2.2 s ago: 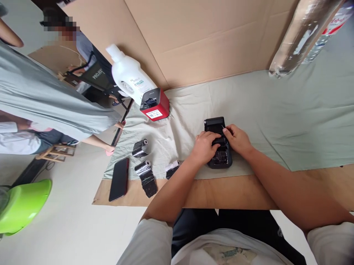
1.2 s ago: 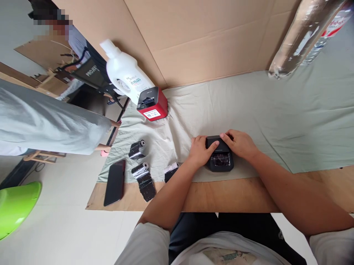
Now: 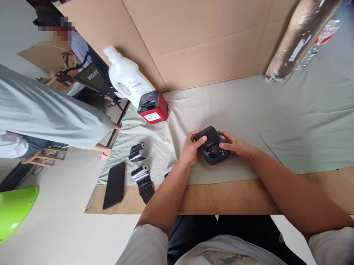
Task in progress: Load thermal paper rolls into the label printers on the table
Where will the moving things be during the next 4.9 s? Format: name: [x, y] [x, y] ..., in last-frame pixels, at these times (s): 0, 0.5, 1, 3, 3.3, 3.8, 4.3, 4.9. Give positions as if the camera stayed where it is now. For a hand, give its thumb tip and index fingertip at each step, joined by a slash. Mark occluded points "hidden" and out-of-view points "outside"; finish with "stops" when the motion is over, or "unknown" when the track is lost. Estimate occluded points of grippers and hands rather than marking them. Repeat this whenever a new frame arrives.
black portable label printer: [212, 146] [245, 105] [287, 89] [292, 91] stops
red and black label printer: [153, 107] [153, 107] [153, 107] [219, 137] [220, 136] [218, 136] [221, 138] [221, 138]
left hand: [209, 137]/[200, 133] [211, 141]/[208, 139] [220, 159]/[223, 148] [206, 135]/[203, 124] [207, 144]/[203, 123] [206, 144]/[203, 119] [218, 131]/[223, 127] [222, 133]/[226, 124]
right hand: [218, 143]/[212, 133] [251, 101]/[246, 105] [288, 87]/[294, 86] [221, 152]/[224, 147] [219, 152]/[225, 146] [218, 153]/[222, 146] [221, 159]/[225, 140] [224, 154]/[225, 144]

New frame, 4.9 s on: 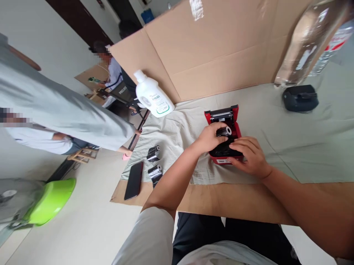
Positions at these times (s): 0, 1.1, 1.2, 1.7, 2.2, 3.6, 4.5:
red and black label printer: [225, 143] [225, 143] [225, 142] [226, 141] [228, 141] [226, 141] [170, 113]
black-wrapped paper roll: [154, 154] [150, 144] [170, 142] [226, 135] [227, 138] hidden hidden
black-wrapped paper roll: [224, 132] [166, 158] stops
left hand: [227, 138]/[230, 130] [154, 145]/[153, 139] [171, 147]/[173, 141] [227, 138]/[228, 135] [224, 119]/[218, 104] unknown
right hand: [228, 157]/[228, 148] [229, 155]/[227, 152] [229, 155]/[227, 152] [226, 157]/[228, 144] [226, 156]/[227, 150] [244, 137]/[237, 135] [226, 154]/[223, 145]

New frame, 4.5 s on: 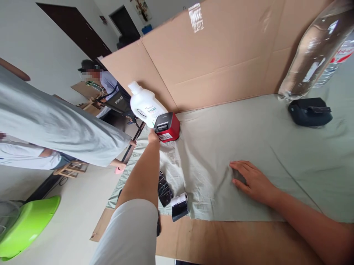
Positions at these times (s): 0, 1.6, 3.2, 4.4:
black portable label printer: [310, 113] [226, 172] [235, 178] [231, 177]
right hand: [233, 178]/[228, 166] [225, 169]/[229, 148] unknown

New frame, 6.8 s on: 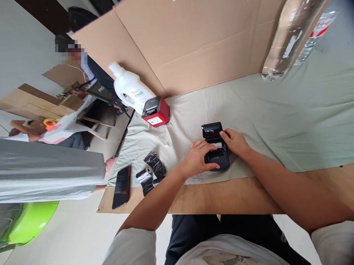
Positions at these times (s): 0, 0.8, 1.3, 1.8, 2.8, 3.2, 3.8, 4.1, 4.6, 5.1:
black portable label printer: [216, 152] [217, 154] [215, 154] [216, 157] [272, 86] [277, 87] stops
red and black label printer: [156, 112] [156, 112] [156, 112] [156, 112] [156, 112] [154, 112] [184, 116] [212, 130] stops
left hand: [220, 161]/[217, 151] [216, 167]/[217, 161] [211, 148]/[203, 141] [213, 154]/[208, 138] [221, 172]/[224, 157] [146, 111]/[146, 112] [172, 118]/[172, 111] [200, 140]/[196, 132] [198, 139]/[196, 115] [198, 138]/[194, 114]
right hand: [220, 132]/[220, 136] [220, 130]/[219, 137] [214, 145]/[219, 140] [212, 153]/[212, 141] [270, 85]/[269, 87] [202, 103]/[204, 95] [187, 132]/[190, 117] [219, 152]/[224, 131] [213, 145]/[215, 139] [213, 146]/[216, 132]

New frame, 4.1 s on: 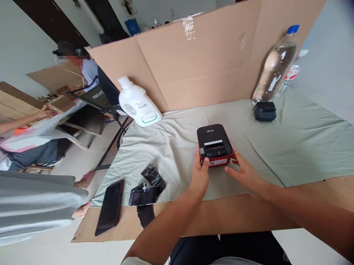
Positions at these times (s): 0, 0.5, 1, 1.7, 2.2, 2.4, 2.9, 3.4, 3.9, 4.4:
black-wrapped paper roll: hidden hidden [214, 143] [218, 142] [215, 136] [187, 152] [171, 164] stops
black-wrapped paper roll: [153, 177] [153, 177] [153, 177] [153, 177] [153, 177] [153, 177] [150, 172] [194, 174] [216, 143] [216, 144]
left hand: [206, 154]/[201, 146] [203, 152]/[201, 130] [204, 152]/[198, 129] [212, 141]/[214, 139] [213, 142]/[214, 134] [185, 149]/[185, 144] [151, 172]/[153, 163] [192, 179]/[198, 166] [215, 144]/[215, 142] [208, 130]/[204, 119]
right hand: [223, 166]/[226, 146] [218, 159]/[218, 153] [218, 160]/[220, 147] [221, 160]/[222, 146] [223, 160]/[227, 141] [221, 160]/[226, 141] [221, 160]/[224, 141] [219, 161]/[224, 141] [220, 161]/[221, 150] [222, 160]/[222, 156]

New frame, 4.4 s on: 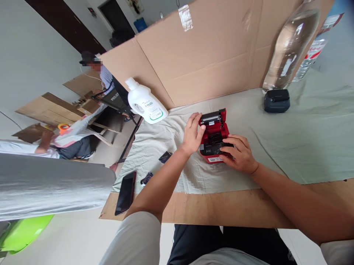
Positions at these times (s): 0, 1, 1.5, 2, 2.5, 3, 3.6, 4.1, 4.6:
black portable label printer: [277, 101] [277, 101] [277, 101] [277, 101] [277, 101] [277, 101] [244, 113] [206, 150] [211, 150]
red and black label printer: [214, 141] [215, 140] [216, 138] [164, 122] [159, 123] stops
left hand: [203, 125]/[202, 114] [206, 151]/[200, 138] [208, 151]/[201, 135] [152, 121]/[158, 122] [156, 137]/[154, 137] [175, 158]/[171, 167] [218, 151]/[218, 149] [203, 148]/[198, 137] [206, 148]/[201, 137]
right hand: [220, 155]/[220, 151] [221, 154]/[225, 135] [231, 139]/[225, 136] [221, 152]/[217, 143] [221, 153]/[217, 147] [238, 124]/[237, 120] [240, 120]/[249, 107] [207, 153]/[211, 137] [215, 149]/[217, 132]

